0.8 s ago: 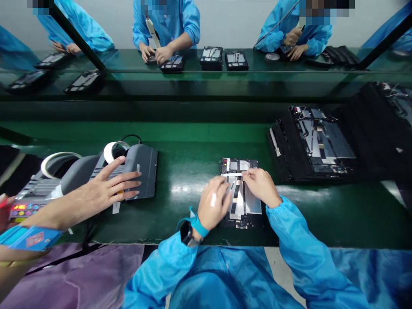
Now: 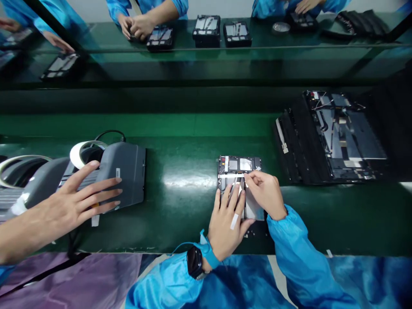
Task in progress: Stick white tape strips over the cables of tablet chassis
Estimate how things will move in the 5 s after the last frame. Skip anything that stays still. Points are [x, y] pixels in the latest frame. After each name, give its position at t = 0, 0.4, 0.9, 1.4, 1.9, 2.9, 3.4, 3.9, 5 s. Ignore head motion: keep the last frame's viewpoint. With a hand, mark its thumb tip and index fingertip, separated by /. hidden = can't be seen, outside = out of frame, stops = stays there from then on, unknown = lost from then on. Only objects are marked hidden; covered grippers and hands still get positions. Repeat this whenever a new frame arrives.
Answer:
left hand: [251, 218]/[246, 191] [252, 219]/[248, 193] [251, 216]/[248, 191] [250, 215]/[248, 190] [250, 215]/[247, 190] [250, 215]/[248, 191] [250, 216]/[247, 192] [250, 216]/[253, 192] [252, 215]/[255, 194]
right hand: [245, 175]/[249, 186] [244, 174]/[247, 185] [244, 176]/[247, 186] [244, 178]/[244, 185] [245, 176]/[249, 188] [253, 179]/[255, 180] [235, 189]/[232, 178] [227, 189]/[224, 178] [223, 188]/[218, 175]

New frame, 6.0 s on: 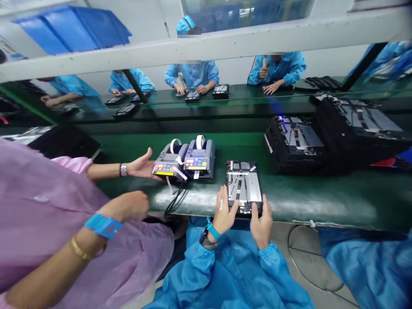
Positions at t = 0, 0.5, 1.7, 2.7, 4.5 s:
tablet chassis on black tray: [243, 187] [249, 193] [151, 166] [140, 174] [135, 173]
white tape strip: hidden [241, 173] [147, 152] hidden [138, 163]
left hand: [234, 201]/[226, 186] [236, 221]/[220, 194] [120, 182]/[120, 176] [119, 181]/[118, 180] [201, 211]/[204, 214]
right hand: [254, 204]/[262, 194] [257, 229]/[272, 214] [164, 200]/[173, 173] [137, 212]/[143, 196] unknown

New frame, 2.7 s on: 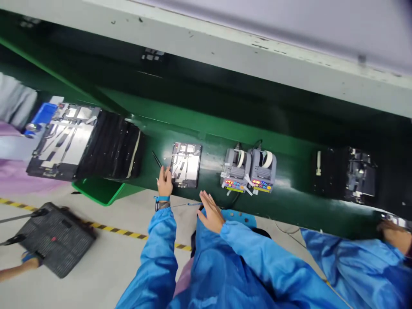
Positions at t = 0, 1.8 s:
left hand: [168, 170]/[163, 164] [240, 207]/[240, 208]

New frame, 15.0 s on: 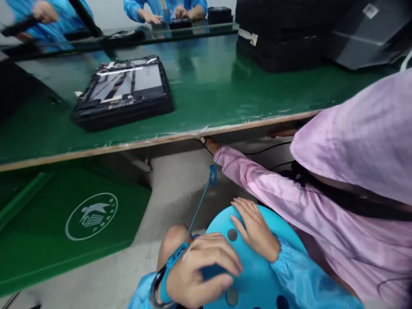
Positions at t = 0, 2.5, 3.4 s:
blue coiled grounding cord: [212, 176] [213, 160] [200, 187]
left hand: [234, 289]/[245, 285] [205, 154]/[204, 158] [198, 183]/[191, 188]

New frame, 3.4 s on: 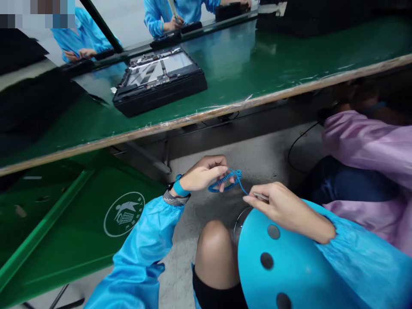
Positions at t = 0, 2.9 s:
blue coiled grounding cord: [230, 178] [257, 175]
left hand: [234, 169]/[225, 176] [286, 306]/[305, 296]
right hand: [242, 195]/[258, 207] [253, 117]/[254, 120]

